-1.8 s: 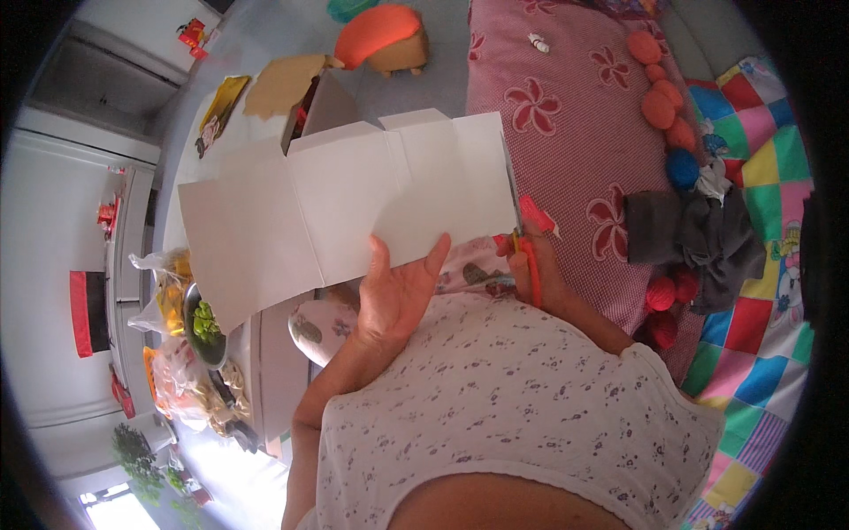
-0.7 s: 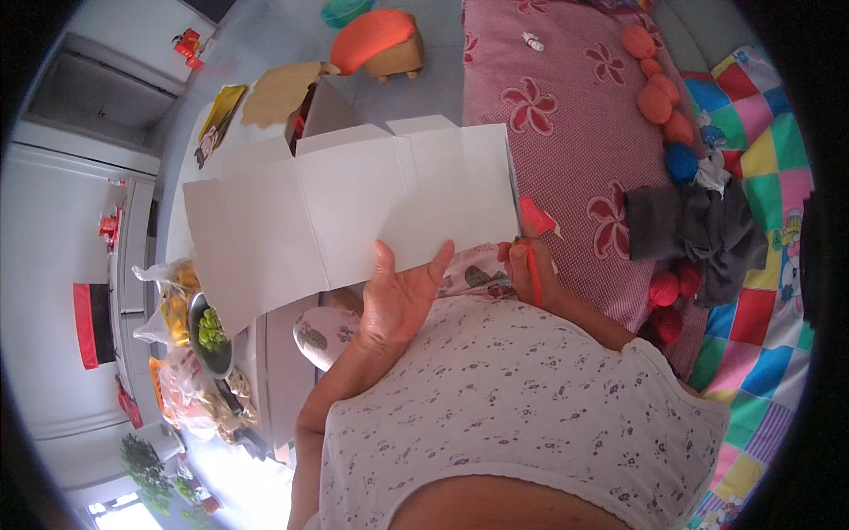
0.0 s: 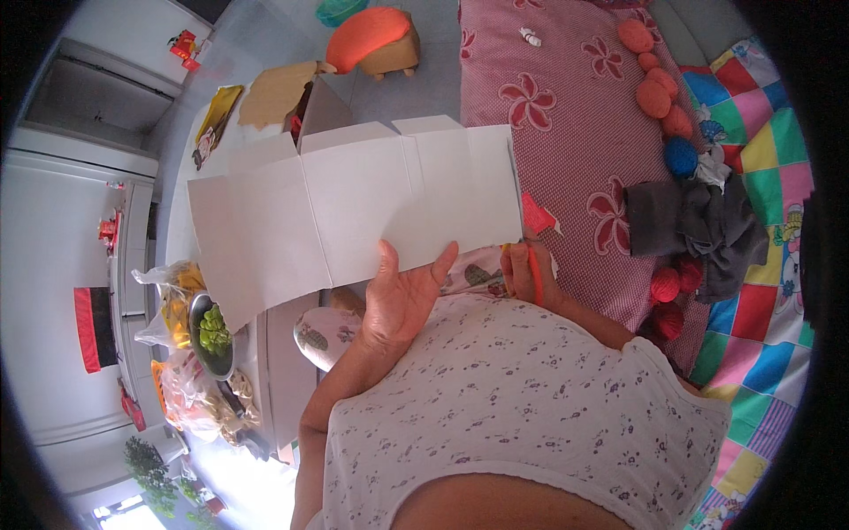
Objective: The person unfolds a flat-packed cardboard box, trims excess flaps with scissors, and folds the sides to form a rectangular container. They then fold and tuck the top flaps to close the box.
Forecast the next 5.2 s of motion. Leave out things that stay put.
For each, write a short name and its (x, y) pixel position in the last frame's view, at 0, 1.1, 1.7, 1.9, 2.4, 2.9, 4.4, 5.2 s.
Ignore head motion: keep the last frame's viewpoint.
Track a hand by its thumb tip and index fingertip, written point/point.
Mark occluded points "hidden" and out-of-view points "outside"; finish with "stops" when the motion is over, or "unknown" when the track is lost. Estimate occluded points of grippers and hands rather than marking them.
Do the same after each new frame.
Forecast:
white flattened cardboard box: (357, 216) (368, 212) (375, 206) (383, 202) (396, 196) (359, 201) (312, 261) (325, 222)
scissors with orange and yellow handles: (525, 238) (529, 237) (528, 236) (529, 238) (529, 243) (572, 229) (577, 207) (571, 190)
small red-and-white cardboard piece: (536, 215) (536, 215) (536, 215) (536, 215) (536, 215) (536, 215) (543, 168) (548, 167)
left hand: (377, 236)/(417, 213) (389, 237)/(426, 218) (395, 234)/(431, 221) (405, 232)/(438, 224) (415, 227)/(442, 221) (363, 234)/(383, 224) (320, 287)/(331, 276) (345, 256)/(365, 244)
right hand: (521, 237)/(496, 228) (521, 238)/(510, 229) (518, 244)/(510, 240) (522, 245)/(512, 255) (528, 241)/(516, 266) (577, 220)/(556, 229) (555, 168)/(560, 163) (585, 197)/(596, 189)

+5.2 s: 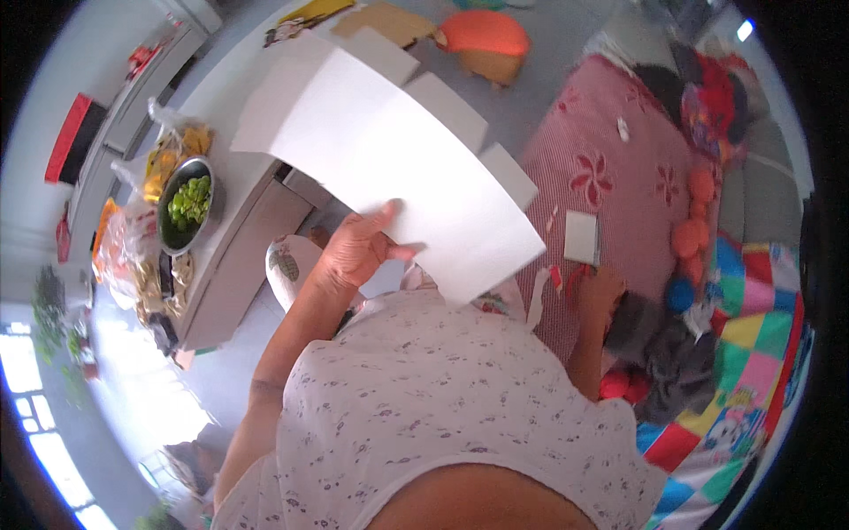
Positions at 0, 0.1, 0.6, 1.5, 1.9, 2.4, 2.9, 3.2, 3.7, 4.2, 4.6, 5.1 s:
white flattened cardboard box: (391, 162) (393, 156) (408, 167) (421, 184) (404, 234) (387, 228) (401, 238) (403, 236) (403, 242) (423, 236) (450, 244) (457, 244)
scissors with orange and yellow handles: (592, 265) (586, 271) (586, 271) hidden hidden (592, 269) (603, 283) (627, 282) (567, 278) (559, 296) (570, 309) (571, 314)
left hand: (394, 202)/(410, 204) (402, 200)/(419, 202) (387, 175)/(385, 177) (378, 140)/(363, 120) (415, 148)/(409, 163) (388, 137)/(384, 150) (411, 150)/(403, 163) (411, 148)/(404, 161) (419, 154)/(411, 164) (471, 151)/(447, 165) (515, 172)/(492, 174) (529, 176)/(504, 177)
right hand: (590, 278)/(602, 277) (587, 276)/(597, 278) (574, 214)/(615, 177) (524, 169)/(512, 173) (559, 218)/(539, 215) (583, 280)/(593, 276) (600, 279)/(597, 285) (617, 285)/(612, 280) (570, 291)/(548, 291) (571, 335)/(545, 294) (570, 343)/(554, 312) (565, 360)/(557, 325)

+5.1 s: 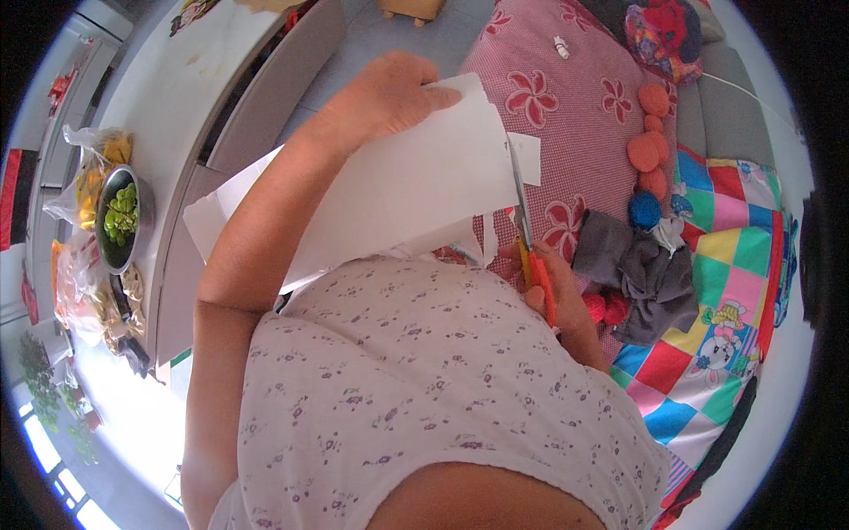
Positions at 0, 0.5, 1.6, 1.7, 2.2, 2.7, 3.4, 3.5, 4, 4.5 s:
white flattened cardboard box: (382, 185) (375, 190) (379, 206) (381, 204) (381, 206) (379, 204) (374, 204) (374, 205) (375, 213) (374, 217)
left hand: (453, 96)/(425, 103) (444, 100)/(419, 108) (463, 118)/(440, 118) (466, 119)/(440, 120) (466, 121)/(442, 124) (459, 119)/(439, 122) (459, 118)/(435, 115) (457, 118)/(431, 117) (463, 125)/(443, 121) (465, 128)/(439, 126)
right hand: (530, 296)/(515, 256) (515, 268)/(513, 262) (509, 275)/(507, 262) (513, 276)/(503, 265) (503, 273)/(505, 263) (525, 258)/(498, 246) (522, 238)/(509, 235) (517, 239)/(505, 237) (516, 227)/(497, 222) (507, 244)/(495, 234)

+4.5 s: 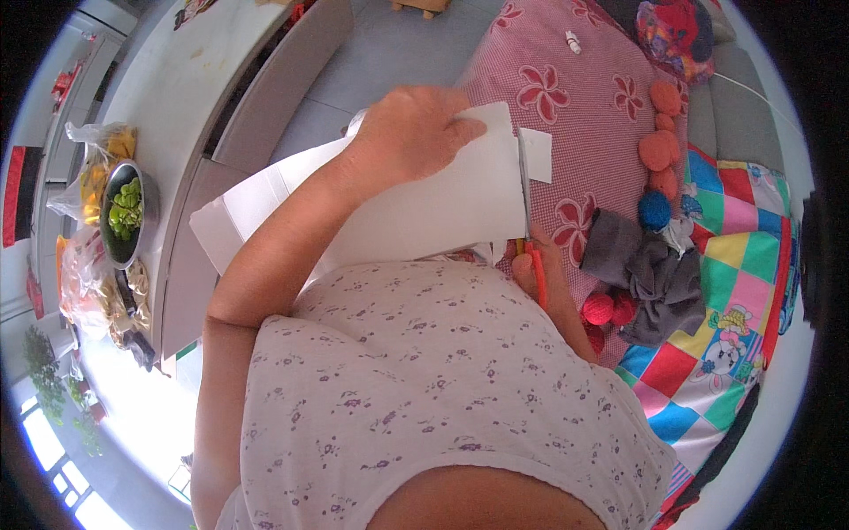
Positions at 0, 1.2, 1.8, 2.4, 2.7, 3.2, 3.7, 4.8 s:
white flattened cardboard box: (382, 215) (392, 213) (390, 214) (382, 167) (306, 122) (289, 89) (379, 138) (373, 158)
scissors with orange and yellow handles: (528, 236) (529, 241) (524, 247) (524, 211) (534, 192) (542, 202) stops
left hand: (477, 125)/(450, 122) (487, 132)/(461, 128) (493, 141)/(475, 132) (426, 73)/(410, 85) (253, 24)/(248, 19) (157, 55)/(170, 40) (233, 100)/(259, 91) (251, 140)/(275, 131)
right hand: (517, 244)/(506, 233) (526, 245)/(513, 239) (509, 259)/(501, 241) (516, 222)/(523, 227) (526, 209)/(531, 209) (497, 212)/(526, 197) (493, 177)/(486, 161) (470, 203)/(448, 191)

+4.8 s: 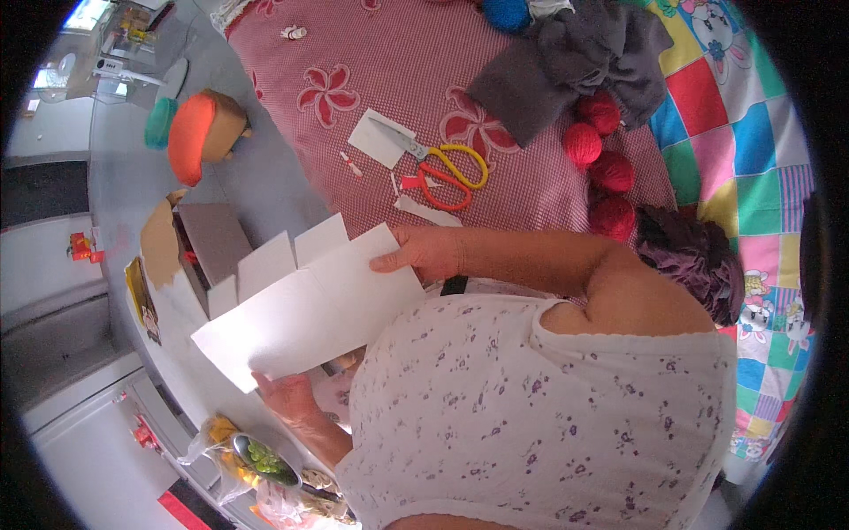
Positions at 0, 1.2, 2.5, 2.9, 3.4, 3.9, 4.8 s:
dark gray folded cloth: (515, 93) (515, 93) (515, 93) (515, 93) (515, 93) (511, 85) outside
left hand: (259, 370)/(262, 350) (267, 372)/(271, 353) (268, 367)/(274, 348) (269, 365)/(275, 345) (274, 363)/(280, 344) (277, 364)/(282, 345) (284, 373)/(287, 354)
right hand: (368, 262)/(357, 265) (550, 141)/(567, 117) (589, 126)/(599, 127) (604, 140)/(619, 150) (587, 157)/(596, 155) (530, 120)/(516, 77) (469, 55)/(507, 13)

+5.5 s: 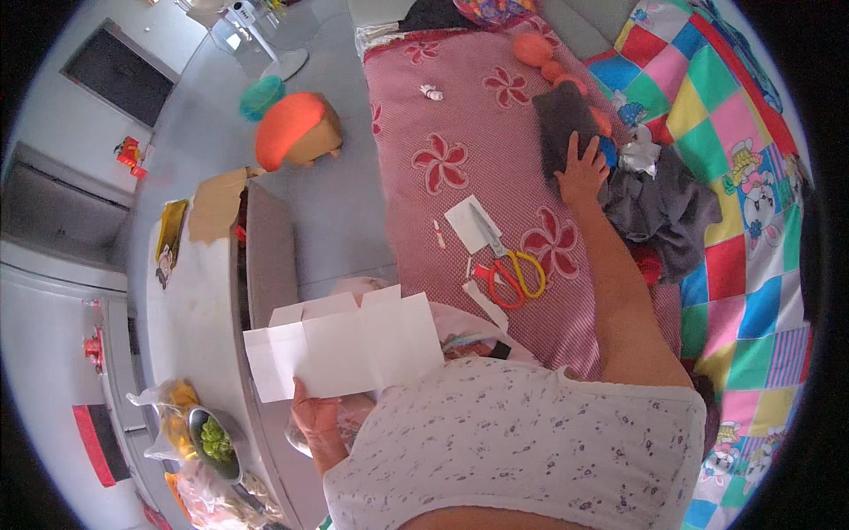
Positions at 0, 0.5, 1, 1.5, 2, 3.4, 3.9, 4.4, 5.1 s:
white flattened cardboard box: (345, 344) (342, 351) (333, 354) (326, 375) (324, 375) (323, 368) (319, 360) (322, 358) (327, 352)
scissors with orange and yellow handles: (501, 254) (501, 254) (501, 254) (500, 241) (531, 171) (511, 119) (547, 99) (619, 125) (602, 110)
dark gray folded cloth: (566, 129) (593, 147) (592, 176) stops
left hand: (295, 377)/(305, 363) (295, 386)/(304, 371) (285, 394)/(293, 377) (284, 416)/(291, 401) (281, 417)/(286, 402) (282, 408)/(290, 392) (271, 400)/(281, 383) (273, 393)/(284, 375) (278, 387)/(289, 370)
right hand: (566, 168)/(577, 134) (608, 174)/(605, 154) (553, 212)/(556, 199) (508, 266)/(514, 242) (533, 186)/(539, 166) (500, 124)/(508, 130) (544, 125)/(556, 111) (627, 142)/(629, 130) (612, 127)/(612, 113)

